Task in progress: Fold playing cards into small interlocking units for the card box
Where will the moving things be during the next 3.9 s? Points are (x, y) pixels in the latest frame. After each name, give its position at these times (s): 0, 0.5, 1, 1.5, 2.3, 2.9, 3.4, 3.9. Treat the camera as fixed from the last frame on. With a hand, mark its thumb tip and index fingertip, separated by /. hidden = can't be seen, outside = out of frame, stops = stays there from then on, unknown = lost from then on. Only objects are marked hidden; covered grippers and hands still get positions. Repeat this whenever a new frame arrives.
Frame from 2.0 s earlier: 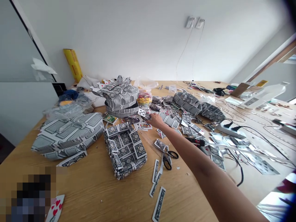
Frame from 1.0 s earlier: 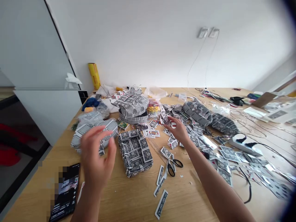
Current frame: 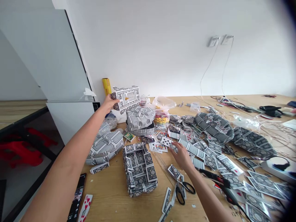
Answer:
flat panel of interlocked cards: (127, 97) (129, 101) (133, 101) (137, 102) (151, 129) (154, 126) (154, 125) (144, 108)
left hand: (121, 101)/(117, 95) (121, 105)/(117, 100) (122, 105)/(121, 102) (123, 106)/(123, 103) (144, 144)/(147, 145) (149, 157)/(149, 158) (151, 156)/(153, 154) (135, 162)/(142, 161)
right hand: (170, 147)/(170, 143) (169, 149)/(168, 146) (169, 152)/(168, 148) (169, 153)/(168, 150) (166, 135)/(162, 124) (165, 142)/(164, 131) (160, 138)/(165, 138) (146, 110)/(146, 110)

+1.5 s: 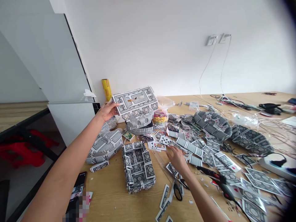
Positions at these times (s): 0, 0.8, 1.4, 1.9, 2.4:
flat panel of interlocked cards: (135, 102) (149, 128) (151, 124) (151, 124) (143, 108)
left hand: (121, 105)/(121, 103) (140, 141)/(143, 143) (145, 154)/(145, 155) (147, 153)/(150, 151) (132, 159)/(138, 158)
right hand: (167, 151)/(166, 148) (161, 133)/(158, 123) (160, 139)/(160, 129) (156, 135)/(161, 136) (144, 109)/(144, 110)

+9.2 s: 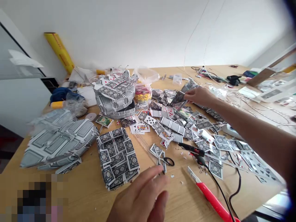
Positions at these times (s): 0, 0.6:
small bunch of dark ornate cards: (179, 97) (157, 150)
left hand: (156, 187)/(165, 175) (154, 167)/(145, 142)
right hand: (182, 97)/(184, 100) (169, 156)/(162, 144)

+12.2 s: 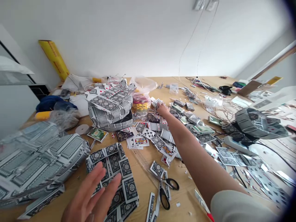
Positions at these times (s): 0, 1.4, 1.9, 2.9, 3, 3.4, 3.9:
joined cards with medallion backs: hidden hidden hidden hidden hidden (171, 176) (163, 173)
strip of folded cards: (155, 126) (155, 126) (155, 126) (155, 126) (155, 126) (155, 126) (167, 119)
right hand: (155, 110)/(157, 106) (171, 128)/(174, 126) (170, 134)/(170, 125) (171, 156)/(166, 156) (170, 155)/(164, 151) (163, 139)/(165, 135) (177, 123)/(179, 123)

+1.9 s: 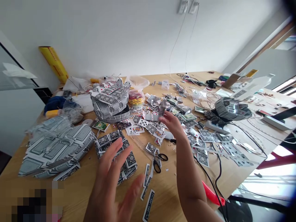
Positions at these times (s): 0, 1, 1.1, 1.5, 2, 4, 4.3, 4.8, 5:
joined cards with medallion backs: (162, 110) (158, 128) (158, 128) (152, 132) (148, 131) hidden hidden hidden hidden
strip of folded cards: (151, 116) (151, 116) (151, 116) (151, 116) (159, 111) hidden hidden hidden hidden
jack and ten of clubs cards: (136, 129) (136, 129) (136, 129) (136, 129) (136, 129) (133, 130) (132, 130) (134, 171) (126, 200)
left hand: (138, 170)/(132, 147) (140, 141)/(137, 126) (140, 141)/(137, 126) (136, 145)/(131, 130) (126, 147)/(121, 131) unknown
right hand: (158, 117)/(158, 112) (155, 126)/(153, 129) (155, 126)/(152, 127) (154, 124)/(157, 122) (166, 112)/(168, 112) (137, 136)/(134, 127) (139, 132)/(139, 130) (136, 174)/(136, 163) (131, 196)/(129, 187)

